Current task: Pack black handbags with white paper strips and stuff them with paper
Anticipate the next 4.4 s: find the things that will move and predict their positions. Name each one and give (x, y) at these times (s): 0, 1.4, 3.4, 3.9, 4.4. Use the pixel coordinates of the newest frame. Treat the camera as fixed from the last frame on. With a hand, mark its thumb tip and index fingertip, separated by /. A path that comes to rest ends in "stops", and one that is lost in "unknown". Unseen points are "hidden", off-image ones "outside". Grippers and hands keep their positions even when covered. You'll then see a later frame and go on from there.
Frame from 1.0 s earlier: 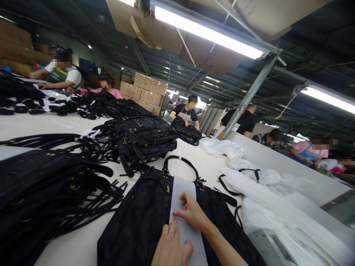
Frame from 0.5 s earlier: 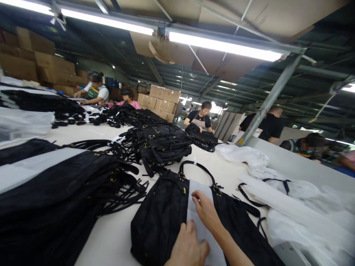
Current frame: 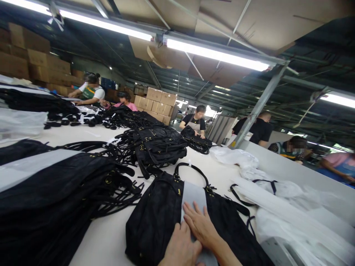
left hand: outside/(202, 239) (150, 234)/(153, 230) (151, 246)/(154, 232) (164, 205)/(162, 202) (164, 190)/(163, 189)
right hand: (185, 219)/(180, 208) (151, 239)/(149, 238) unknown

